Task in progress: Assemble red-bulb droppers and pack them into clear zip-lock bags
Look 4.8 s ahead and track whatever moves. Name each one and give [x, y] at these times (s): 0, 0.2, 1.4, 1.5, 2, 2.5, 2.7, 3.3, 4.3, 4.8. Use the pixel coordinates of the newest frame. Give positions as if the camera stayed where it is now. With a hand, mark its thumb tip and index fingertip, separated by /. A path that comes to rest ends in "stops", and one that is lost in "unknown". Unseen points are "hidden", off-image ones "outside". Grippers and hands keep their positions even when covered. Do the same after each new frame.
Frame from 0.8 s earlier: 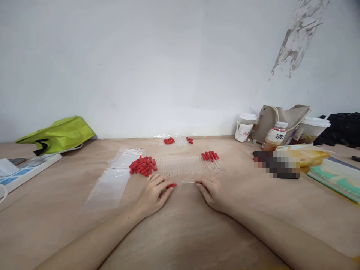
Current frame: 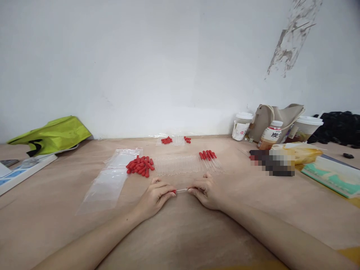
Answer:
red rubber bulb: [173, 192] [174, 192] [201, 147] [205, 149] [201, 155] [201, 155] hidden hidden hidden hidden
clear glass dropper tube: [183, 191] [183, 190] [208, 156] [212, 156] hidden hidden hidden hidden hidden hidden
clear glass dropper tube: hidden hidden hidden hidden hidden hidden hidden [205, 161] [190, 182] [185, 185]
left hand: [174, 192]/[178, 193] [174, 192]/[178, 194] [163, 180]/[161, 169] [159, 176]/[158, 167] [149, 169]/[148, 166] [149, 169]/[149, 166] [148, 166]/[150, 165] [153, 166]/[153, 170] [170, 187]/[168, 186] [173, 186]/[172, 183]
right hand: [191, 189]/[189, 192] [191, 189]/[190, 193] [209, 159]/[207, 156] [211, 157]/[211, 154] [206, 159]/[208, 160] [201, 160]/[201, 160] [202, 162]/[200, 160] [211, 164]/[207, 163] [196, 186]/[194, 187] [191, 190]/[189, 191]

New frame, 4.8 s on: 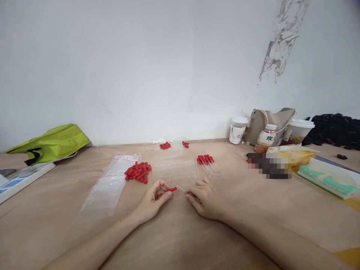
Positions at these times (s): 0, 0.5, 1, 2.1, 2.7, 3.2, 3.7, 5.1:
red rubber bulb: [172, 190] [171, 190] [172, 199] [189, 166] [199, 160] hidden hidden hidden
clear glass dropper tube: [183, 191] [180, 193] [181, 198] [198, 174] [204, 167] hidden hidden hidden
left hand: [172, 192]/[171, 189] [172, 192]/[174, 195] [174, 198]/[177, 202] [164, 191]/[166, 182] [145, 178]/[146, 177] [149, 181]/[142, 180] [147, 179]/[145, 179] [171, 197]/[174, 201]
right hand: [189, 195]/[187, 196] [185, 199]/[185, 200] [188, 200]/[186, 201] [200, 176]/[201, 182] [206, 161]/[208, 163] [198, 164]/[198, 166] [198, 162]/[199, 163] [187, 196]/[181, 198]

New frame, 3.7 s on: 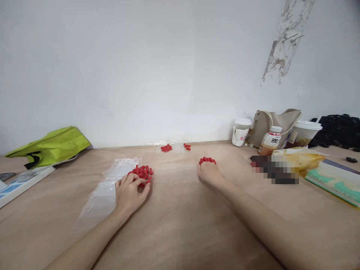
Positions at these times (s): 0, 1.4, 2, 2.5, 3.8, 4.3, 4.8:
red rubber bulb: hidden [172, 203] [171, 210] [188, 170] [199, 164] stops
clear glass dropper tube: hidden [182, 202] [181, 209] [197, 177] hidden hidden hidden
red rubber bulb: hidden hidden hidden hidden hidden [135, 178] [168, 196]
left hand: [149, 184]/[146, 184] [174, 204]/[177, 208] [176, 211]/[177, 215] [167, 201]/[169, 186] [152, 185]/[151, 184] [142, 174]/[141, 174] [161, 196]/[165, 196]
right hand: [200, 166]/[202, 167] [191, 203]/[184, 204] [188, 208]/[189, 214] [200, 180]/[199, 180] [199, 168]/[199, 171] [203, 186]/[205, 189] [206, 188]/[203, 188]

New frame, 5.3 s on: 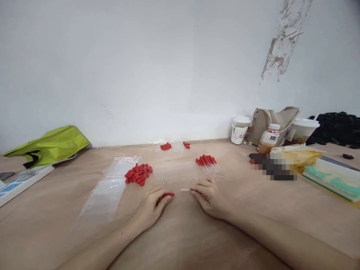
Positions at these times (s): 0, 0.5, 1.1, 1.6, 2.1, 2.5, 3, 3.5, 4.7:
red rubber bulb: [169, 195] [171, 195] [172, 206] [174, 207] [190, 176] [198, 161] [198, 161] hidden hidden
clear glass dropper tube: [188, 190] [182, 193] [182, 203] [182, 206] [195, 181] [203, 168] hidden hidden hidden
left hand: [170, 196]/[175, 197] [172, 196]/[174, 199] [176, 207]/[178, 211] [174, 210]/[180, 208] [167, 197]/[170, 192] [168, 198]/[171, 196] [167, 198]/[171, 196] [167, 197]/[171, 196] [142, 163]/[134, 169]
right hand: [195, 192]/[189, 192] [188, 196]/[182, 196] [189, 203]/[188, 208] [185, 206]/[185, 211] unknown

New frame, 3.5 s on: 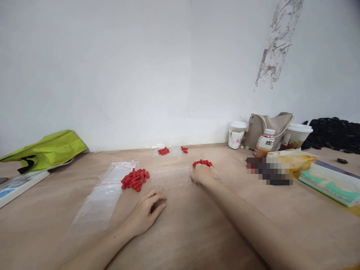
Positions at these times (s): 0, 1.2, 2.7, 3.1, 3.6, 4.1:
red rubber bulb: hidden [129, 168] [168, 211] [167, 213] [167, 216] [191, 168]
clear glass dropper tube: hidden [193, 191] [179, 209] [178, 212] [178, 215] [199, 175]
left hand: [163, 204]/[167, 202] [138, 169]/[131, 174] [171, 212]/[173, 215] [171, 216]/[174, 215] [173, 218]/[175, 217] [157, 199]/[160, 188]
right hand: [195, 173]/[196, 174] [200, 192]/[199, 195] [186, 208]/[184, 214] [186, 211]/[188, 218] [183, 213]/[186, 222] [199, 177]/[201, 184]

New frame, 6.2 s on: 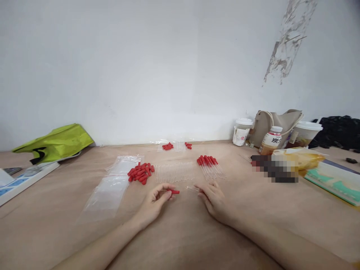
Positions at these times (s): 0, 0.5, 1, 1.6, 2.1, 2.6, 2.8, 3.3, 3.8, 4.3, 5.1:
red rubber bulb: [174, 192] [175, 194] [174, 193] [177, 200] [177, 202] [175, 208] [175, 206] [203, 156] [196, 162] [196, 162] hidden
clear glass dropper tube: [193, 189] [188, 195] [187, 195] [185, 198] [185, 201] [184, 206] [183, 205] [209, 165] [201, 172] [201, 172] hidden
left hand: [173, 192]/[175, 190] [177, 196]/[176, 195] [177, 196]/[179, 193] [178, 201]/[181, 206] [178, 203]/[180, 205] [179, 209]/[181, 211] [179, 207]/[182, 208] [156, 182]/[156, 175] [149, 179]/[150, 179] [147, 178]/[144, 178] [143, 177]/[139, 176]
right hand: [202, 192]/[195, 189] [197, 199]/[191, 199] [194, 198]/[188, 197] [194, 197]/[187, 199] [194, 200]/[189, 203] [189, 205]/[190, 212] [189, 204]/[188, 211] [209, 166]/[211, 174] [207, 166]/[209, 172] [203, 164]/[204, 167] [198, 165]/[199, 167]

